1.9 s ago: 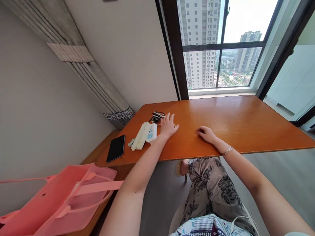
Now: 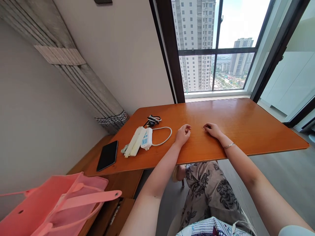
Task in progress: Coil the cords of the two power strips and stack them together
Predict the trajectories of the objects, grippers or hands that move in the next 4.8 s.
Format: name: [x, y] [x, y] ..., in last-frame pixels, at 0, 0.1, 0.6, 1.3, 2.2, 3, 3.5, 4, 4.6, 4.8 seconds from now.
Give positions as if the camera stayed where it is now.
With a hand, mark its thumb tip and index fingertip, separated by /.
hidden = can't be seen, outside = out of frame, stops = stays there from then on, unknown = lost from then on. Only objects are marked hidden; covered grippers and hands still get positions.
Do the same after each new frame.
black smartphone: [108, 155] [108, 155] [108, 155] [108, 155] [108, 155] [108, 155] [108, 155] [110, 150] [112, 145] [113, 143]
left hand: [188, 131]/[191, 128] [188, 131]/[191, 128] [188, 131]/[191, 129] [188, 131]/[190, 129] [188, 132]/[190, 129] [185, 128]/[186, 125] [147, 123]/[138, 121] unknown

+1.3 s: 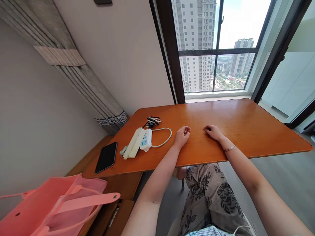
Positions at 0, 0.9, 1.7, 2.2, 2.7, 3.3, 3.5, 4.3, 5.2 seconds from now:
black smartphone: [106, 157] [106, 157] [106, 157] [106, 157] [108, 152] [111, 147] [112, 144] [112, 147] [108, 155]
left hand: [188, 132]/[190, 130] [188, 133]/[190, 130] [184, 129]/[186, 126] [146, 124]/[138, 122] unknown

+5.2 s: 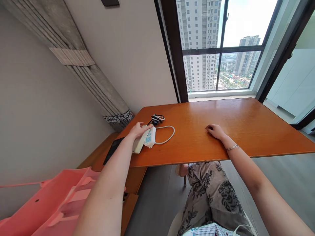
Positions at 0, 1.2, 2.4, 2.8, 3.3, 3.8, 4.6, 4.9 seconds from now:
cream power strip with black cord: hidden [191, 130] [176, 123] stops
white and blue power strip with white cord: [150, 137] [187, 136] [179, 128] [179, 128] [180, 127] [179, 128] stops
right hand: [207, 129]/[205, 129] [222, 114]/[213, 117] [209, 122]/[210, 122] [208, 122]/[208, 123] [208, 123]/[208, 122] [206, 124]/[210, 125] [204, 131]/[207, 124] [206, 128]/[210, 123]

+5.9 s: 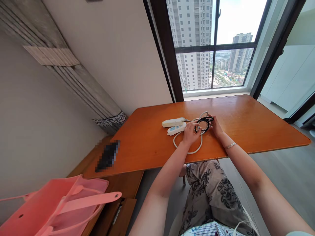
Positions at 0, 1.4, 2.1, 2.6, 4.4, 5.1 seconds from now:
white and blue power strip with white cord: [176, 130] [175, 130] [173, 131] [172, 132] [170, 133] [173, 144]
left hand: [200, 128]/[199, 125] [199, 130]/[199, 127] [195, 125]/[194, 124] [188, 121]/[189, 122] [190, 124]/[189, 119] [184, 110]/[182, 117]
right hand: [213, 115]/[207, 116] [223, 115]/[225, 115] [223, 119]/[222, 124] [213, 144]/[214, 147] [235, 110]/[238, 111] [244, 109]/[245, 110]

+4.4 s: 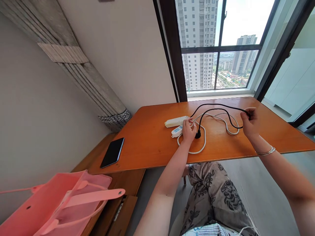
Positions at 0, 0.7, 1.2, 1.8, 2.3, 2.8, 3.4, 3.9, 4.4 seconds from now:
cream power strip with black cord: [176, 122] [174, 118] [184, 132] [184, 138] [193, 141] [199, 139] [204, 140] [205, 142] [205, 144]
white and blue power strip with white cord: [178, 132] [185, 142] stops
left hand: [194, 124]/[193, 119] [189, 110]/[186, 116] [180, 94]/[174, 106] [178, 102]/[172, 116] [193, 105]/[190, 118] [199, 103]/[199, 116] [212, 110]/[214, 112] [217, 104]/[217, 116] [227, 122]/[219, 126]
right hand: [241, 111]/[243, 113] [249, 110]/[250, 112] [246, 98]/[245, 104] [251, 99]/[252, 102] [225, 116]/[223, 105] [225, 113]/[220, 109] [214, 129]/[208, 125] [213, 132]/[208, 127] [215, 132]/[211, 113]

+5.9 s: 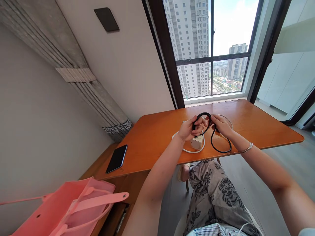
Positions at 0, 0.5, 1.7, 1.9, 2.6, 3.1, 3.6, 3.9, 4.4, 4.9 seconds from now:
right hand: [209, 116]/[206, 121] [207, 137]/[205, 131] [208, 111]/[203, 113] [207, 112]/[202, 113] [208, 115]/[202, 112] [207, 116]/[202, 116] [208, 116]/[203, 115] [208, 115]/[201, 113] [210, 114]/[207, 121] [208, 139]/[206, 128]

